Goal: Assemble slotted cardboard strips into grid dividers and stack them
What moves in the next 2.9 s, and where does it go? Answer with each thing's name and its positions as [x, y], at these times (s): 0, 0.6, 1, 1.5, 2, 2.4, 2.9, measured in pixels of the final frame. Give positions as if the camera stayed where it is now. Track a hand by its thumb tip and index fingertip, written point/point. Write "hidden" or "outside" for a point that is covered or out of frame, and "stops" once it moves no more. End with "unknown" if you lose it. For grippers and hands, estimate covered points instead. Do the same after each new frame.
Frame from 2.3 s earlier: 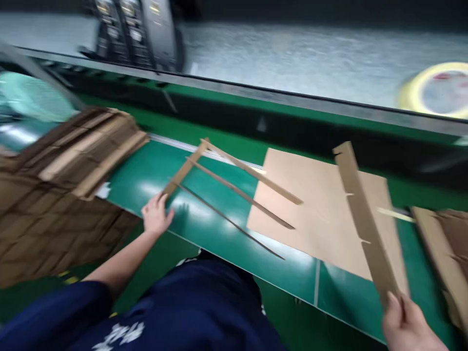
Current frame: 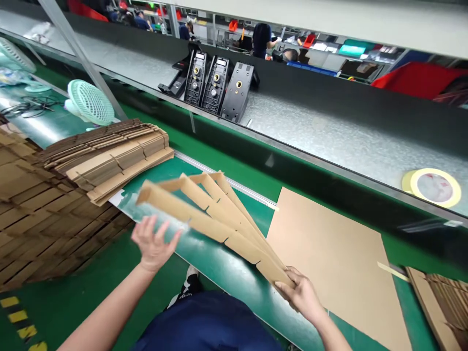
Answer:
cardboard grid divider: [216, 214] [257, 214] [258, 224] [251, 219] [242, 214] [243, 213] [253, 218]
long slotted cardboard strip: [212, 230] [250, 236] [240, 253] [240, 267] [234, 263] [233, 263] [227, 261]
left hand: [178, 230]/[168, 218] [209, 202]/[203, 190] [201, 203]/[203, 198] [215, 196]/[214, 187] [217, 187]/[223, 178] [216, 190]/[222, 180] [228, 235]/[229, 225]
right hand: [277, 281]/[277, 281] [311, 261]/[304, 267] [320, 267]/[312, 274] [285, 240]/[282, 233] [253, 212]/[248, 206] [252, 207]/[250, 205] [299, 238]/[297, 236]

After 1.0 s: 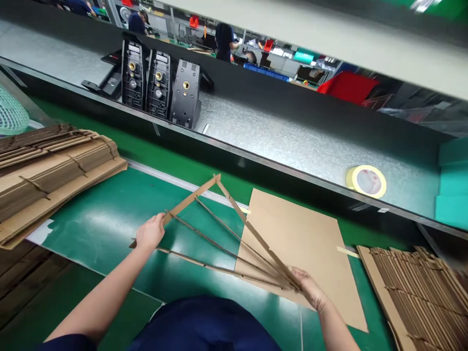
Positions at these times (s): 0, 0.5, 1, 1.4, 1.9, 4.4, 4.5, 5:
cardboard grid divider: [223, 239] [215, 234] [210, 227] [210, 225] [219, 232] [175, 224] [173, 225] [178, 234]
long slotted cardboard strip: [212, 267] [212, 284] [206, 281] [205, 282] [199, 280] [171, 273] stops
short slotted cardboard strip: hidden hidden hidden hidden hidden [62, 190] [66, 190] [97, 199]
left hand: [163, 220]/[165, 214] [179, 211]/[177, 200] [183, 198]/[189, 187] [181, 201]/[188, 189] [195, 253]/[196, 241] [57, 209]/[48, 199] [59, 207]/[47, 199] [84, 218]/[77, 209]
right hand: [288, 268]/[283, 275] [255, 247]/[252, 238] [224, 220]/[219, 214] [222, 216]/[221, 213] [269, 240]/[268, 238] [212, 251]/[220, 246] [209, 253]/[218, 248] [209, 268]/[216, 262]

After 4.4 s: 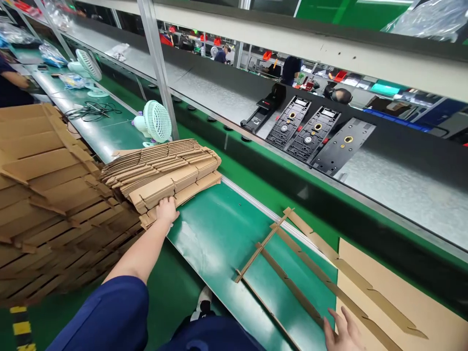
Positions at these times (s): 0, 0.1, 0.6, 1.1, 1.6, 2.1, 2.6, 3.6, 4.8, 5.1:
cardboard grid divider: [307, 278] [307, 279] [320, 296] [320, 296] [330, 303] [317, 300] [319, 302] [317, 300] [310, 292] [309, 290]
long slotted cardboard strip: [274, 320] [274, 320] [274, 320] [274, 320] [270, 324] [263, 325] [264, 327] [263, 328] [255, 315] [256, 318]
short slotted cardboard strip: [183, 196] [184, 197] [203, 211] [248, 225] outside outside outside outside outside outside
left hand: [178, 212]/[174, 201] [179, 210]/[173, 201] [194, 226]/[189, 216] [247, 256]/[235, 245] outside outside outside outside outside outside
right hand: [327, 319]/[327, 313] [325, 321]/[325, 314] [322, 340]/[322, 331] [282, 314]/[280, 295] outside outside outside outside outside outside

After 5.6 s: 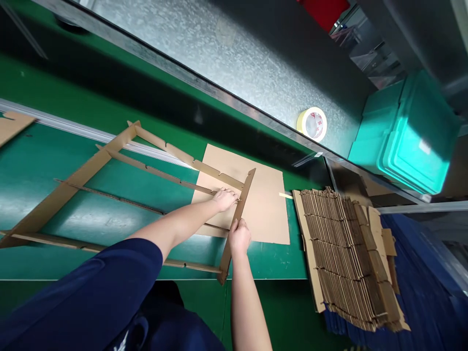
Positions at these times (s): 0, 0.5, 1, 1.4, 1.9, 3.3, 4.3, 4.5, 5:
cardboard grid divider: [150, 193] [151, 193] [149, 194] [151, 192] [152, 192] [144, 192] [159, 197] [158, 196] [173, 200]
long slotted cardboard strip: [99, 249] [182, 268] [147, 263] [158, 264] [137, 259] [172, 264] [119, 258] [123, 259] [116, 263]
left hand: [235, 201]/[235, 201] [231, 176]/[235, 178] [232, 204]/[235, 200] [225, 200]/[232, 202] [233, 213]/[233, 212] [244, 196]/[246, 186] [183, 271]/[191, 256] [186, 271]/[191, 257] outside
right hand: [237, 220]/[236, 225] [236, 223]/[235, 228] [236, 222]/[235, 227] [236, 221]/[235, 226] [235, 220]/[234, 226] [233, 229]/[236, 223] [231, 251]/[238, 241] [231, 246]/[239, 237] unknown

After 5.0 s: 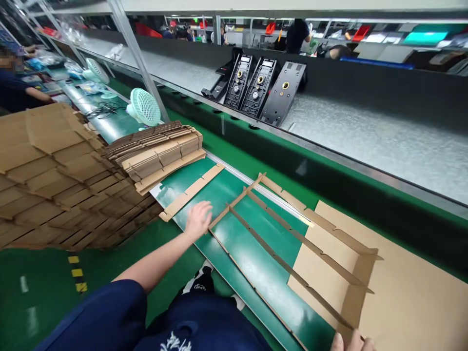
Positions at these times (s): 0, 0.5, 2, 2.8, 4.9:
cardboard grid divider: [289, 249] [289, 249] [269, 238] [270, 240] [247, 178]
short slotted cardboard strip: [346, 304] [339, 294] stops
short slotted cardboard strip: [192, 191] [212, 184] [316, 271] [314, 269] hidden
left hand: [209, 215]/[212, 207] [200, 207]/[193, 198] [251, 257]/[259, 240] [251, 257]/[261, 239] [166, 180]/[163, 169]

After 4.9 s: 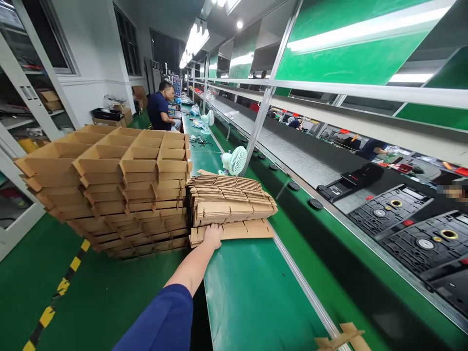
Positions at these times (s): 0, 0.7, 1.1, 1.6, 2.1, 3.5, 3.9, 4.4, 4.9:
cardboard grid divider: [345, 338] [345, 338] [345, 338] outside outside outside outside outside outside
short slotted cardboard strip: [234, 231] [250, 251] outside hidden outside outside outside outside outside
short slotted cardboard strip: hidden hidden [236, 257] [236, 257] [236, 257] [236, 257] [236, 257] [257, 260] outside
left hand: [220, 244]/[222, 228] [242, 279]/[235, 260] unknown

